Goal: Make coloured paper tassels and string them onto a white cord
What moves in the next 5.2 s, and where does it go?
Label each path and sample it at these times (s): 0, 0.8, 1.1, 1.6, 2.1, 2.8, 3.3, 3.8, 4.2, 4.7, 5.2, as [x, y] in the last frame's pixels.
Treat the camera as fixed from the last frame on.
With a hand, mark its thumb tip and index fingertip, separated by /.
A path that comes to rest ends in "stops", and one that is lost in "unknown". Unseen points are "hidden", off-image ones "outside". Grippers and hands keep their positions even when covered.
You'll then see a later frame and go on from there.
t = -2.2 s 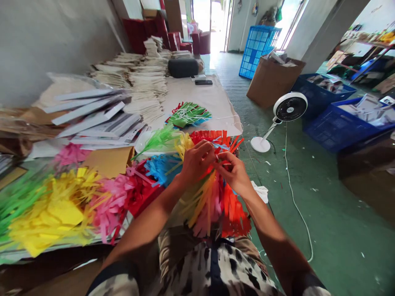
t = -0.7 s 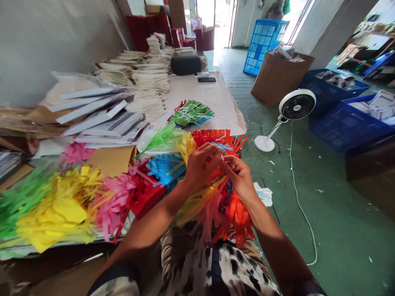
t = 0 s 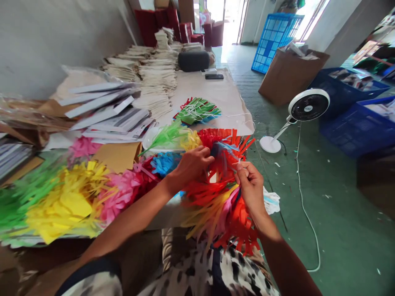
blue paper tassel: [222, 150] [220, 152] [215, 147] [211, 156] [233, 165] [228, 165] [224, 164] [222, 167] [221, 168] [221, 168] [218, 169]
left hand: [208, 162]/[210, 163] [213, 145]/[215, 145] [210, 139]/[208, 140] [216, 142]/[216, 147] [235, 168]/[229, 167] [227, 166]/[228, 167] [222, 165]/[223, 168] [221, 166]/[223, 164] [219, 165]/[220, 165] [221, 164]/[217, 165] [220, 163]/[217, 165]
right hand: [239, 164]/[235, 169] [235, 166]/[229, 170] [237, 167]/[231, 171] [237, 164]/[231, 168] [237, 162]/[235, 170] [231, 163]/[230, 169] [226, 163]/[223, 164] [225, 163]/[225, 170] [223, 162]/[226, 174] [223, 163]/[223, 170] [222, 163]/[223, 171]

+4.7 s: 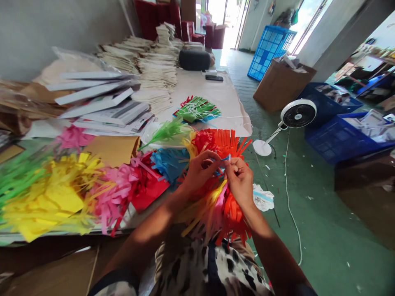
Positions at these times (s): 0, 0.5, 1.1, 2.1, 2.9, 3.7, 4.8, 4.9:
left hand: [224, 161]/[219, 163] [224, 161]/[219, 163] [224, 161]/[219, 163] [225, 167]/[224, 166] [218, 156]/[216, 161] [219, 157]/[218, 163] [230, 175]/[229, 166] [231, 177]/[231, 165]
right hand: [226, 160]/[224, 168] [226, 160]/[224, 168] [225, 161]/[223, 169] [228, 162]/[229, 170] [227, 163]/[225, 174] [231, 162]/[228, 174] [232, 161]/[229, 164] [236, 160]/[233, 163]

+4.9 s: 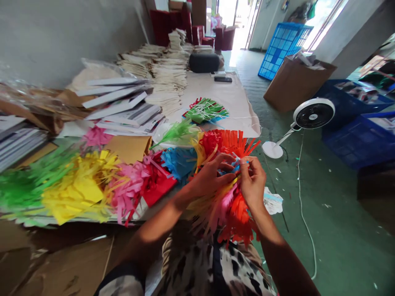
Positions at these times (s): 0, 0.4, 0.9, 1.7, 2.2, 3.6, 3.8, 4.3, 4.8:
blue paper tassel: [231, 169] [225, 175] [222, 176] [222, 174] [229, 184] [221, 186] [221, 187] [222, 191] [223, 191]
red paper tassel: hidden [212, 144] [214, 146] [211, 125] [240, 164] [230, 162] [231, 166] [229, 171] [230, 172]
left hand: [237, 176]/[237, 165] [222, 173]/[227, 174] [211, 155]/[206, 157] [215, 121]/[215, 120] [241, 158]/[241, 164] [231, 153]/[227, 153] [233, 160]/[230, 159] [232, 167]/[232, 167] [233, 162]/[234, 155]
right hand: [242, 160]/[239, 163] [248, 159]/[241, 166] [248, 159]/[244, 167] [246, 159]/[244, 164] [249, 156]/[246, 157] [236, 160]/[236, 165] [238, 160]/[239, 162] [238, 163]/[233, 162] [239, 165]/[236, 158]

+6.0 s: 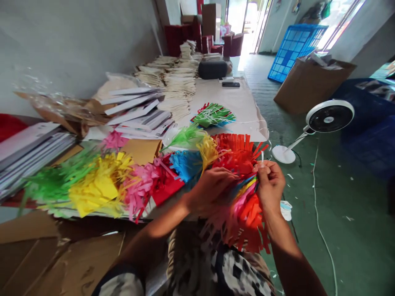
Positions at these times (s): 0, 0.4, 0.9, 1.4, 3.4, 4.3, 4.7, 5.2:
blue paper tassel: [239, 188] [236, 190] [233, 190] [232, 191] [238, 192] [231, 187] [241, 180] hidden
red paper tassel: [227, 183] [222, 179] [216, 183] [221, 188] [216, 186] [213, 185] [219, 178] [211, 194]
yellow paper tassel: [207, 150] [207, 150] [208, 155] [240, 167] hidden [184, 157] stops
pink paper tassel: hidden hidden hidden hidden [199, 159] [206, 162] [198, 165] [226, 174]
left hand: [232, 178]/[239, 176] [205, 170]/[205, 173] [213, 144]/[212, 146] [244, 168]/[238, 168] [194, 152]/[199, 148] [212, 161]/[212, 157] [209, 159]/[207, 149] [238, 165]/[234, 167]
right hand: [260, 163]/[258, 167] [256, 163]/[254, 167] [253, 163]/[251, 168] [248, 163]/[247, 166] [257, 167]/[256, 171] [253, 166]/[251, 173] [264, 163]/[263, 168] [244, 163]/[242, 166]

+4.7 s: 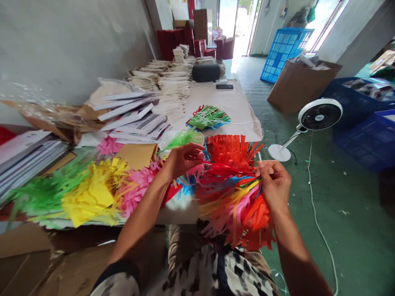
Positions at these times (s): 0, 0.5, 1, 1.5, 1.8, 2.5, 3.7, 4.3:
white cord with multicoloured paper tassels: [238, 204] [235, 208] [236, 209] [237, 210] [236, 210] [235, 210] [232, 210] [232, 211]
red paper tassel: [216, 179] [209, 196] [209, 198] stops
pink paper tassel: [195, 167] [222, 175] [224, 174] [227, 170] [226, 170] [225, 173] [225, 175] [226, 176]
left hand: [205, 161]/[203, 151] [234, 165]/[230, 168] [234, 166]/[233, 170] [235, 172]/[232, 175] [234, 169]/[232, 167] [235, 169]/[232, 166] [233, 170]/[230, 169] [232, 171]/[230, 171]
right hand: [259, 162]/[258, 167] [239, 163]/[238, 166] [237, 166]/[236, 166] [243, 162]/[240, 165] [242, 162]/[240, 168] [238, 165]/[237, 168] [235, 166]/[233, 170] [235, 167]/[234, 171]

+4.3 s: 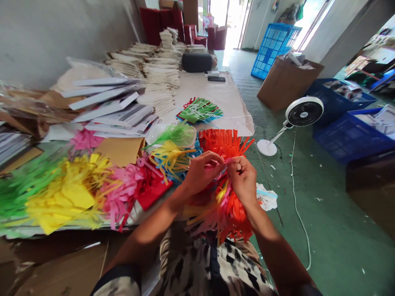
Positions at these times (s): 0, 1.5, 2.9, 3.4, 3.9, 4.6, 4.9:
yellow paper tassel: [170, 155] [170, 155] [170, 155] [170, 155] [170, 155] [165, 153] [192, 157]
pink paper tassel: [219, 171] [217, 166] [216, 176] [218, 175] [198, 185] [190, 189] [188, 192]
left hand: [226, 166]/[224, 166] [220, 155]/[217, 160] [225, 166]/[225, 169] [223, 170]/[226, 169] [193, 188]/[197, 184] [184, 154]/[189, 156] [199, 150]/[201, 149]
right hand: [228, 162]/[227, 166] [225, 168]/[228, 162] [224, 165]/[226, 155] [230, 162]/[227, 166] [241, 158]/[237, 165] [231, 159]/[230, 167] [229, 159]/[228, 164]

